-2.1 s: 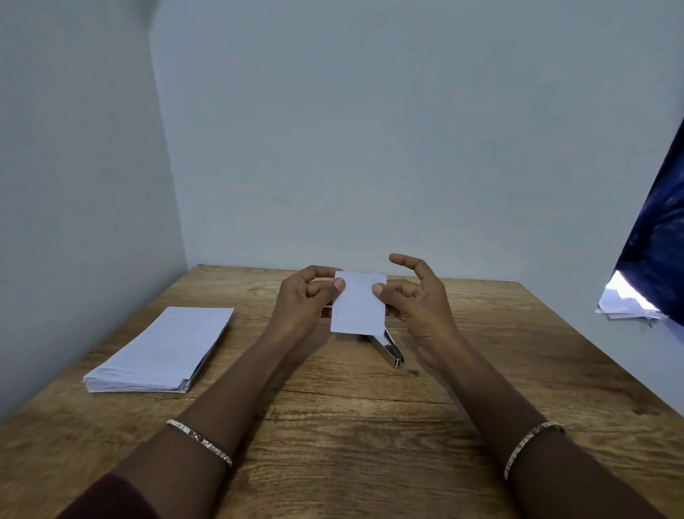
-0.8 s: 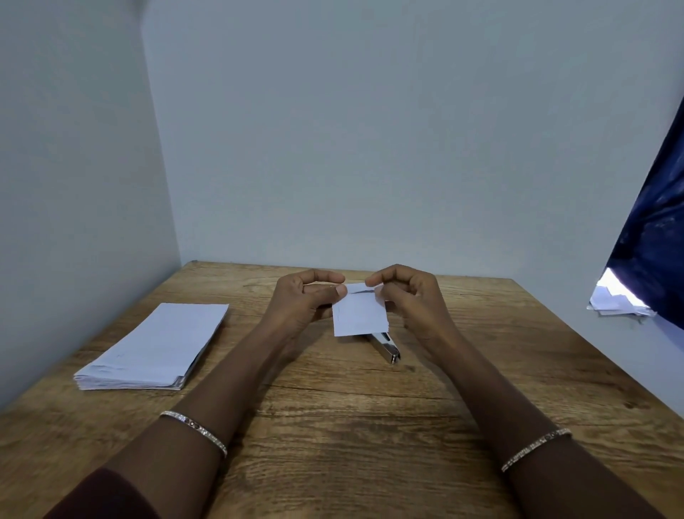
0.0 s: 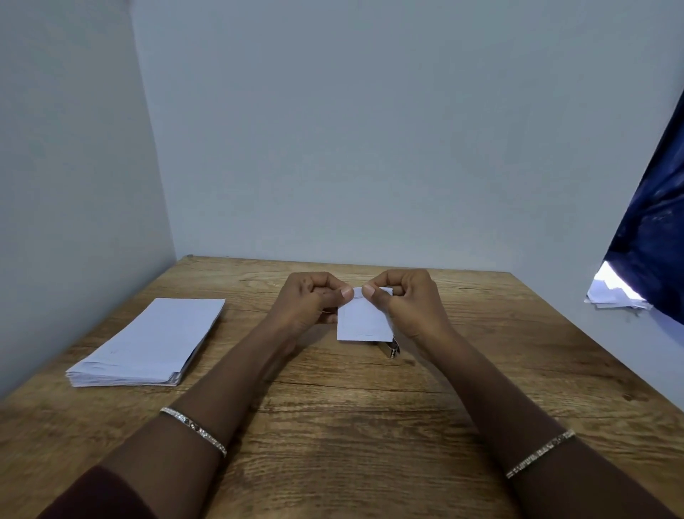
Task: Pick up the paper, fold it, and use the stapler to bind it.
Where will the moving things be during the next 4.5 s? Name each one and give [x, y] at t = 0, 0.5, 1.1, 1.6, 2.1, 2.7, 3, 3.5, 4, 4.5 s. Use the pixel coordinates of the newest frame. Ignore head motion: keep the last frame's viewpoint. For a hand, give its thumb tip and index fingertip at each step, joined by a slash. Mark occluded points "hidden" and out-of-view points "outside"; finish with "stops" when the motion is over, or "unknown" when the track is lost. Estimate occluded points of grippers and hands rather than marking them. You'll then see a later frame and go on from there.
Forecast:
small folded white paper: [364, 316] [360, 309] [357, 315] [365, 310] [358, 315] [361, 282] [354, 276] [348, 274] [334, 263] [339, 255]
small metal stapler with blue tip: [390, 347] [390, 347] [390, 347] [390, 347] [390, 347] [390, 347] [390, 347] [390, 347] [370, 319] [360, 302]
left hand: [351, 291]/[350, 300] [345, 283]/[347, 293] [342, 286]/[342, 294] [350, 283]/[350, 292] [348, 289]/[347, 295] [341, 266]/[344, 302] [341, 285]/[343, 295] [340, 295]/[335, 292] [331, 285]/[324, 280] [336, 284]/[336, 286]
right hand: [362, 286]/[365, 293] [362, 284]/[362, 291] [368, 288]/[357, 290] [369, 283]/[377, 290] [361, 286]/[368, 302] [368, 273]/[367, 274] [367, 285]/[364, 275] [375, 294]/[365, 282] [355, 328]/[374, 305] [349, 302]/[349, 286]

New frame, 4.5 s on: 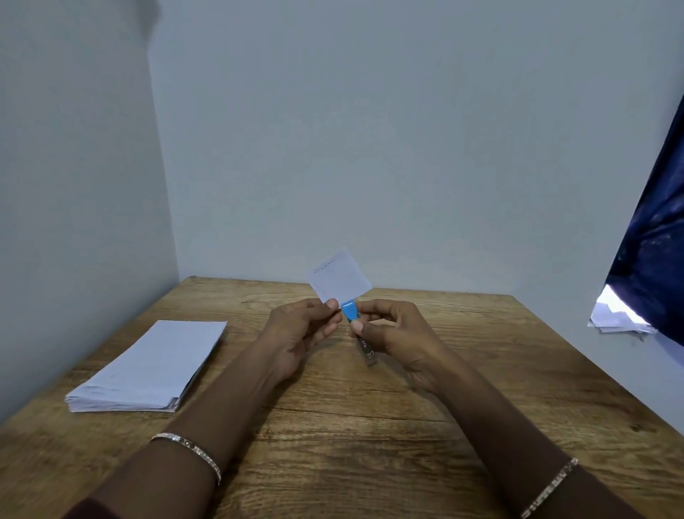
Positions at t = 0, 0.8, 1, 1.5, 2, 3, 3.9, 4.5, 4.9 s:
small folded white paper: [340, 278] [355, 276] [357, 279] [358, 279] [350, 280] [344, 278] [356, 281] [342, 279] [343, 279]
small metal stapler with blue tip: [360, 333] [360, 325] [363, 328] [367, 326] [357, 331] [364, 326] [372, 325] stops
left hand: [338, 308]/[337, 309] [344, 305]/[336, 306] [347, 305]/[339, 307] [346, 306]/[342, 309] [339, 305]/[336, 307] [333, 298]/[337, 298] [341, 300]/[344, 302] [340, 300]/[341, 296] [342, 300]/[342, 297]
right hand: [350, 326]/[350, 310] [357, 320]/[354, 305] [360, 320]/[357, 308] [362, 319]/[358, 312] [354, 318]/[345, 313] [358, 314]/[350, 304] stops

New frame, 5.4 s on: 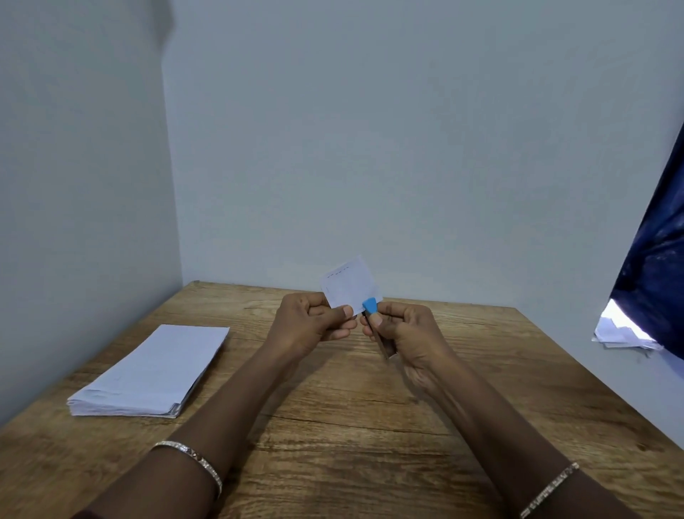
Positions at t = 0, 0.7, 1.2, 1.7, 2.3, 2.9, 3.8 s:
small folded white paper: [352, 286] [333, 283] [341, 291] [359, 308] [353, 333] [357, 329] [310, 348]
small metal stapler with blue tip: [378, 329] [357, 355] [367, 369] [367, 369] [367, 369] [367, 369] hidden
left hand: [351, 309]/[352, 306] [330, 301]/[302, 272] [334, 305]/[331, 289] [337, 299]/[350, 308] [348, 304]/[347, 308] [339, 301]/[352, 310] [281, 264]/[300, 280]
right hand: [370, 319]/[367, 311] [347, 359]/[352, 336] [358, 323]/[374, 307] [368, 308]/[365, 310] [365, 309]/[357, 307] [378, 309]/[363, 306] [321, 350]/[318, 345]

